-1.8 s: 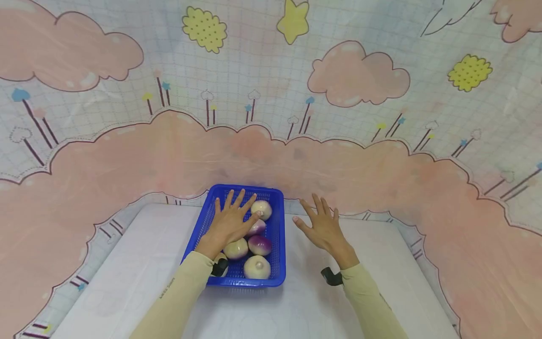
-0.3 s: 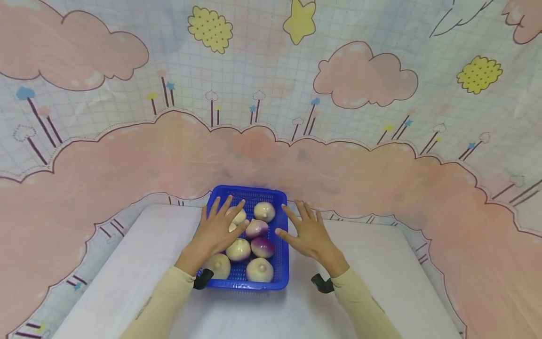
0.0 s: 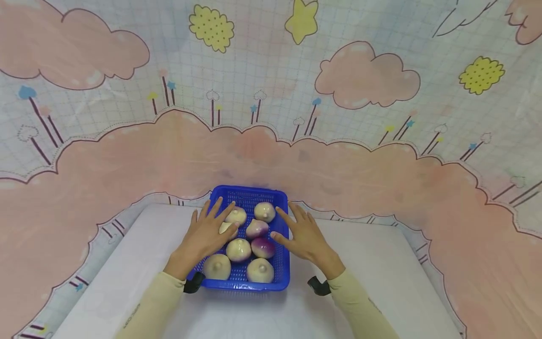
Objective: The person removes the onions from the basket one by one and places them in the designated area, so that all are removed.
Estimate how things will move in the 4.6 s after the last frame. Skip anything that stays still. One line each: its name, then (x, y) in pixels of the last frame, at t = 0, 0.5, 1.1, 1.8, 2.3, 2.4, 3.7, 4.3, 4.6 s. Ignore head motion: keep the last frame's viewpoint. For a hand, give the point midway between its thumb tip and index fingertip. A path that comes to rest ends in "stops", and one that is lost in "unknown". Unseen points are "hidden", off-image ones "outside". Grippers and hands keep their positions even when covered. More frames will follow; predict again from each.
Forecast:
pale peeled onion: (260, 271) (260, 271) (260, 271) (260, 271) (258, 269) (258, 269) (255, 265) (258, 254) (267, 246)
left hand: (230, 213) (212, 215) (197, 221) (192, 234) stops
right hand: (269, 221) (261, 226) (252, 239) (247, 258) (245, 268) (246, 269) (244, 262) (248, 253) (256, 246)

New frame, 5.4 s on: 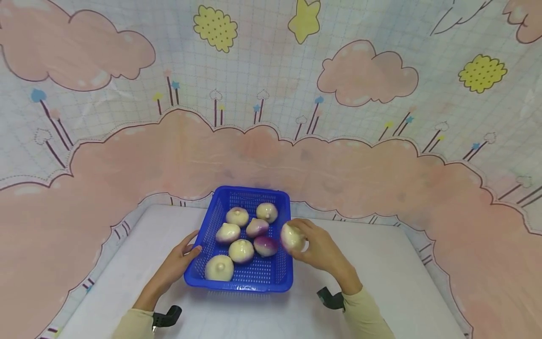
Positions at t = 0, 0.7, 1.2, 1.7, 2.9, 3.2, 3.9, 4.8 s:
pale peeled onion: (293, 237) (312, 233) (314, 234) (309, 230) (304, 230) stops
right hand: (283, 238) (304, 232) (305, 231) (302, 227) (299, 224) (302, 222) (306, 219) (294, 226)

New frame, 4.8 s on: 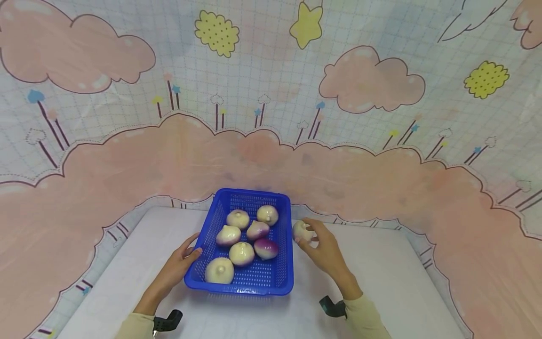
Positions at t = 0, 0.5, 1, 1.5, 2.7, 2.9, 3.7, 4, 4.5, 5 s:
purple and white onion: (266, 249) (266, 249) (266, 249) (266, 249) (265, 248) (264, 248) (262, 247) (262, 246) (267, 242) (278, 238)
right hand: (294, 229) (278, 234) (266, 241) (256, 248) (254, 251) (255, 250) (253, 247) (254, 245) (262, 241) (273, 238)

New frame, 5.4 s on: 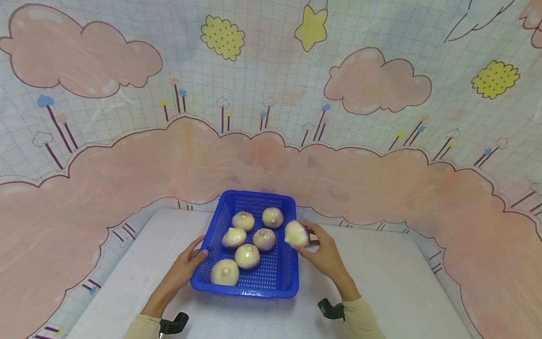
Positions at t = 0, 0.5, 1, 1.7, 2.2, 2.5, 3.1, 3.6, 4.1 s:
purple and white onion: (296, 234) (313, 231) (324, 229) (334, 233) stops
right hand: (292, 235) (311, 231) (322, 228) (333, 230) (333, 228) (332, 232) (336, 236) (339, 233) (329, 229)

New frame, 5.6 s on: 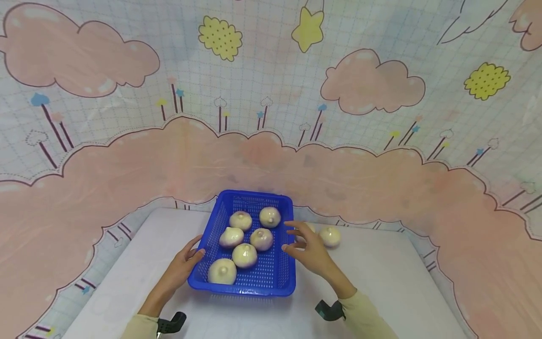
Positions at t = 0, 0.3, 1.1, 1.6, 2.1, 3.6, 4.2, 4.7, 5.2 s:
cream peeled onion: (245, 255) (245, 255) (245, 255) (245, 255) (245, 255) (248, 253) (252, 251) (266, 246) (282, 241)
right hand: (278, 234) (266, 237) (242, 238) (236, 242) (235, 248) (238, 248) (243, 247) (259, 241) (274, 238)

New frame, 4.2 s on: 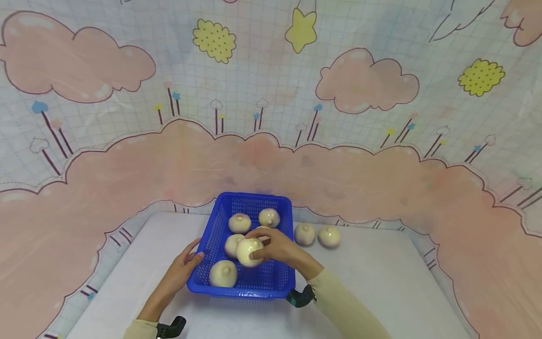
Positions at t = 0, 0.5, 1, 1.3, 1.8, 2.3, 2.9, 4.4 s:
cream peeled onion: (251, 252) (265, 246) (281, 241) (289, 240) (305, 239) (321, 240) (336, 236) (355, 238)
right hand: (242, 248) (257, 242) (273, 238) (282, 236) (298, 234) (314, 234) (330, 229) (351, 232)

